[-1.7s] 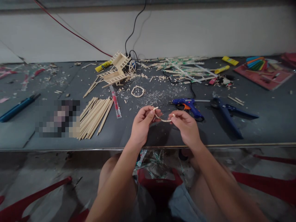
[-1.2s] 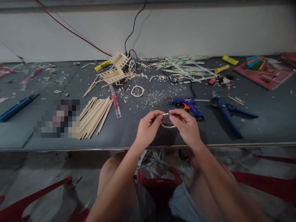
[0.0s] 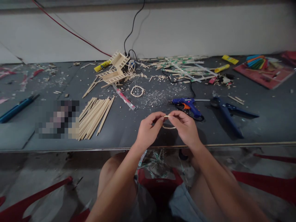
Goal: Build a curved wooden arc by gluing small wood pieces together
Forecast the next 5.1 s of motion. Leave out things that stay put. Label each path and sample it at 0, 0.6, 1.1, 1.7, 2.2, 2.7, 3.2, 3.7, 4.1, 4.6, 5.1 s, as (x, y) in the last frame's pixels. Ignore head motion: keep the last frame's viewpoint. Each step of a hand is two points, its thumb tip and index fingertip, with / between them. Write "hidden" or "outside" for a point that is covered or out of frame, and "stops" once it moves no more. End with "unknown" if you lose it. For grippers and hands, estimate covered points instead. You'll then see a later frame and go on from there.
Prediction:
curved wooden arc: (167, 128) (164, 118) (157, 129) (162, 140) (160, 135) (157, 130) stops
blue hot glue gun: (187, 106) (187, 106) (187, 106) (194, 103) (195, 105) (191, 111) (188, 116) stops
left hand: (163, 118)/(166, 116) (156, 111)/(154, 111) (155, 113)/(156, 111) (165, 123)/(166, 122) (161, 120)/(161, 118) (157, 115)/(158, 114) stops
right hand: (170, 117)/(168, 116) (175, 117)/(172, 115) (197, 106)/(200, 103) (188, 114)/(190, 111) (187, 116)/(185, 110) (185, 120)/(182, 117) (177, 124)/(180, 125) stops

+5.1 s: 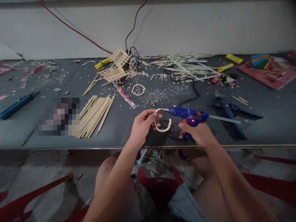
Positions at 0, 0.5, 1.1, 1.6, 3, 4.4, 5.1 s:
curved wooden arc: (159, 129) (156, 128) (141, 127) (145, 147) (143, 150) (162, 133) (169, 133)
blue hot glue gun: (191, 116) (191, 115) (190, 105) stops
tiny wood piece: hidden hidden hidden hidden (154, 112) (176, 118) (174, 118)
left hand: (159, 113)/(159, 113) (156, 112)/(156, 112) (142, 112)/(142, 112) (148, 130)/(150, 130) (146, 134)/(148, 134) (160, 117)/(160, 116) (168, 119)/(170, 115)
right hand: (177, 124)/(182, 126) (179, 122)/(183, 124) (208, 99)/(211, 96) (154, 108)/(152, 105) (155, 113)/(150, 110) (176, 116)/(178, 115) (176, 119)/(178, 114)

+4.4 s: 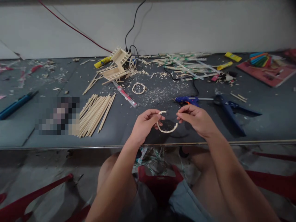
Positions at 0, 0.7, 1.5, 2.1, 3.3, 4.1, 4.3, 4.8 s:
curved wooden arc: (164, 131) (170, 130) (170, 132) (170, 132) (167, 124) (172, 114) (172, 114) (172, 111)
left hand: (161, 115)/(161, 114) (169, 117)/(171, 112) (169, 119)/(171, 115) (169, 118)/(171, 115) (164, 112)/(163, 109) stops
right hand: (177, 113)/(179, 113) (177, 116)/(179, 112) (177, 116)/(179, 112) (176, 116)/(178, 113) (183, 117)/(178, 114) (181, 114)/(182, 113) stops

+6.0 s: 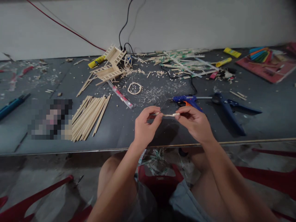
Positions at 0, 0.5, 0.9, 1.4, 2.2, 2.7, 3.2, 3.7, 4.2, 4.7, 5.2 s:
curved wooden arc: (168, 115) (169, 115) (169, 115) (170, 115) (170, 116) (171, 116) (171, 117) (171, 117) (176, 114) (180, 110) (189, 111)
left hand: (161, 115)/(160, 111) (161, 116)/(162, 113) (164, 116)/(161, 109) (161, 114)/(161, 110) (160, 114)/(161, 111) (161, 114)/(161, 111) (161, 113)/(160, 111) (159, 111)/(160, 109) (158, 110)/(159, 109) (159, 108)/(162, 107) (166, 111)/(166, 110)
right hand: (176, 116)/(177, 114) (177, 116)/(177, 114) (177, 115)/(179, 113) (178, 114)/(181, 113) (180, 114)/(181, 112) (180, 114)/(182, 111) (181, 112)/(183, 110) (180, 114)/(183, 111) (170, 119)/(171, 110) (165, 115)/(166, 112) (168, 110)/(165, 113)

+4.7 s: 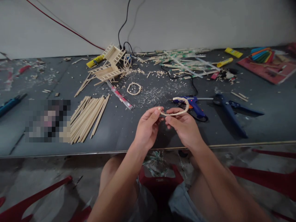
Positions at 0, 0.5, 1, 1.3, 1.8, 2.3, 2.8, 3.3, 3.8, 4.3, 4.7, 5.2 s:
curved wooden arc: (181, 112) (190, 115) (192, 115) (194, 120) (193, 120) (198, 119) (199, 118) (210, 114) (211, 114) (188, 115) (186, 118) (182, 118)
left hand: (160, 110)/(162, 109) (166, 113)/(167, 112) (168, 117)/(168, 116) (168, 121)/(167, 119) (168, 124)/(164, 120) (169, 123)/(166, 115) (169, 124)/(166, 117) (148, 107)/(149, 109) (159, 116)/(158, 115) (164, 122)/(162, 114) (170, 122)/(168, 118) (164, 119)/(163, 117)
right hand: (166, 118)/(167, 114) (169, 113)/(166, 115) (170, 115)/(168, 119) (169, 117)/(169, 123) (168, 120)/(167, 125) (172, 118)/(170, 122) (174, 120)/(171, 124) (183, 113)/(183, 120) (184, 112)/(185, 117) (174, 114)/(173, 117) (169, 117)/(167, 120) (168, 117)/(165, 119)

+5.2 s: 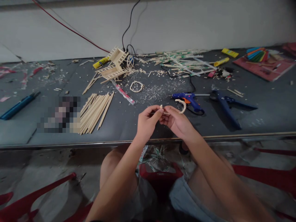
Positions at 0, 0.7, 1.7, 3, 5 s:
curved wooden arc: (180, 112) (171, 107) (159, 108) (151, 104) (151, 104)
long wooden stick: hidden hidden (109, 102) (110, 104) (115, 99)
left hand: (163, 110)/(162, 109) (163, 118)/(160, 116) (120, 106)/(118, 101) (113, 107)/(111, 104) (122, 106)/(122, 102)
right hand: (166, 107)/(164, 110) (175, 105)/(176, 102) (164, 103)/(166, 103) unknown

